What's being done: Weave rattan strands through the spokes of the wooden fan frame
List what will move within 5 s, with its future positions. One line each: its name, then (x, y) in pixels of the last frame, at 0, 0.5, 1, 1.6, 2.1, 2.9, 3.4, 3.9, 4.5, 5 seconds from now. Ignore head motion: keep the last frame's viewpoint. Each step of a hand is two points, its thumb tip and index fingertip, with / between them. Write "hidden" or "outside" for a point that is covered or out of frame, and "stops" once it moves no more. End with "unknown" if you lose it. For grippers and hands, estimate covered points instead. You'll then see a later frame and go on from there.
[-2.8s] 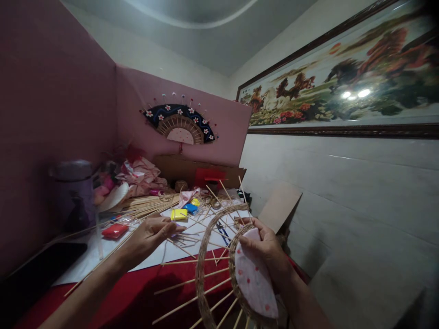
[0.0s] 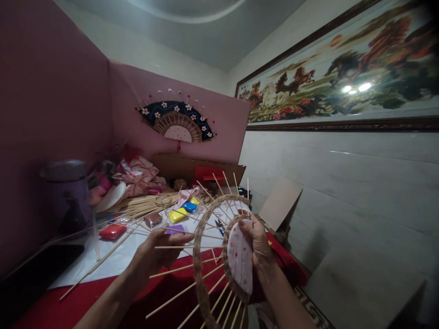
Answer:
wooden fan frame with spokes and pink center: (226, 255) (224, 256) (228, 256) (231, 255) (226, 251) (231, 252) (230, 255) (219, 249) (196, 216) (191, 221)
right hand: (239, 221)/(241, 210) (236, 221)/(239, 212) (241, 222)/(244, 212) (246, 222)/(251, 213) (243, 218)/(249, 211) (247, 222)/(251, 214) (244, 222)/(246, 216) (234, 216)/(235, 211) (206, 193)/(209, 195) (204, 198)/(206, 199)

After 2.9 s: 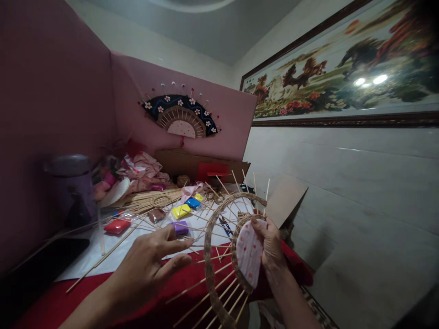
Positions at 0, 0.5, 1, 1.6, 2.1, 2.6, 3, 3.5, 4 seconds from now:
wooden fan frame with spokes and pink center: (235, 250) (235, 253) (223, 247) (199, 213) (194, 217) (194, 219) (194, 219) (196, 219) (187, 218)
left hand: (186, 255)/(195, 243) (168, 228)/(183, 266) unknown
right hand: (252, 220)/(256, 212) (249, 220)/(251, 214) (238, 213)/(240, 209) (210, 190)/(212, 191) (208, 195)/(210, 195) (206, 196)/(209, 195) (206, 197)/(208, 196) (206, 198)/(207, 197) (201, 198)/(201, 201)

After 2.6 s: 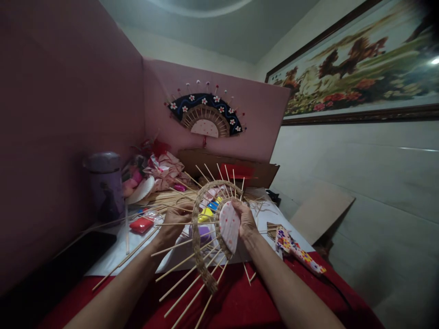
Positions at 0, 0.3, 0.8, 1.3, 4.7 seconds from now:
left hand: (202, 216)/(202, 213) (203, 216)/(201, 214) (199, 207)/(199, 205) (192, 205)/(192, 200) (197, 208)/(196, 202)
right hand: (232, 200)/(235, 199) (232, 200)/(234, 200) (231, 202)/(233, 201) (227, 202)/(226, 205) (232, 199)/(229, 204)

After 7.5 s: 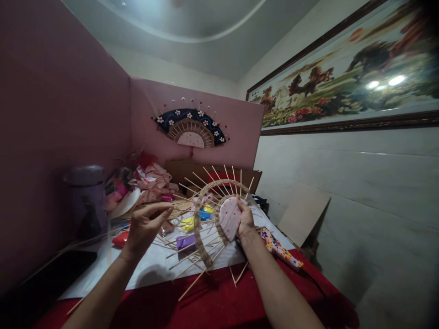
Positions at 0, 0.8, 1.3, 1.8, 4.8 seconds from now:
left hand: (174, 211)/(175, 206) (181, 224)/(187, 219) (182, 221)/(186, 220) (166, 204)/(185, 218) (191, 232)/(191, 236)

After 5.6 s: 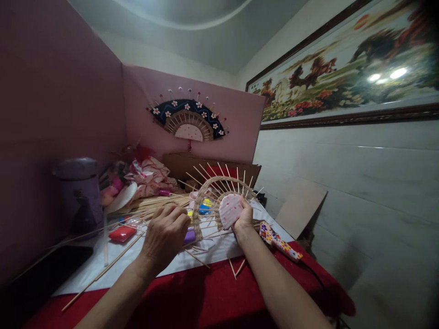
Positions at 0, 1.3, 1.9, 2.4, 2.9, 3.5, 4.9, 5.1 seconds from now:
wooden fan frame with spokes and pink center: (221, 203) (220, 192) (227, 192) (227, 193) (222, 194) (218, 192) (249, 188) (251, 188)
left hand: (189, 220)/(189, 224) (186, 216)/(187, 218) (184, 214)/(185, 215) (186, 218)/(192, 214) (198, 226)/(205, 220) (196, 224)/(202, 219) unknown
right hand: (241, 195)/(237, 196) (224, 197)/(222, 196) (232, 195)/(230, 194) (232, 197)/(229, 195) (228, 197)/(226, 196) (235, 193)/(220, 191) (263, 194)/(251, 192) (265, 194)/(251, 191)

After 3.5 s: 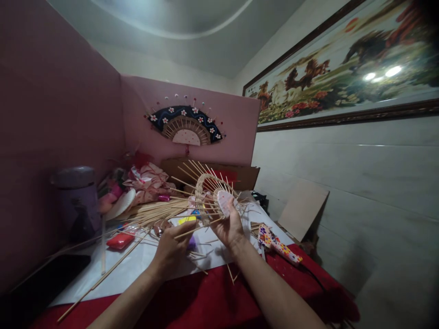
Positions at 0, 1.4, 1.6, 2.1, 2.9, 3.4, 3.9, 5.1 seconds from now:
wooden fan frame with spokes and pink center: (214, 196) (246, 191) stops
loose piece of jute twine: hidden hidden hidden (204, 252) (208, 274) stops
small bunch of bamboo sticks: (188, 258) (188, 258) (188, 258) (188, 258) (179, 249) (181, 239) (180, 247) (176, 225)
purple clay packet: (191, 243) (191, 243) (191, 243) (191, 243) (191, 243) (195, 233) (196, 236) (198, 231)
right hand: (231, 197)/(216, 195) (261, 197)/(249, 195) (262, 197)/(248, 194) (263, 197)/(249, 192) (265, 197)/(250, 192) (264, 197)/(249, 192) (262, 198)/(249, 195) (260, 198)/(246, 194)

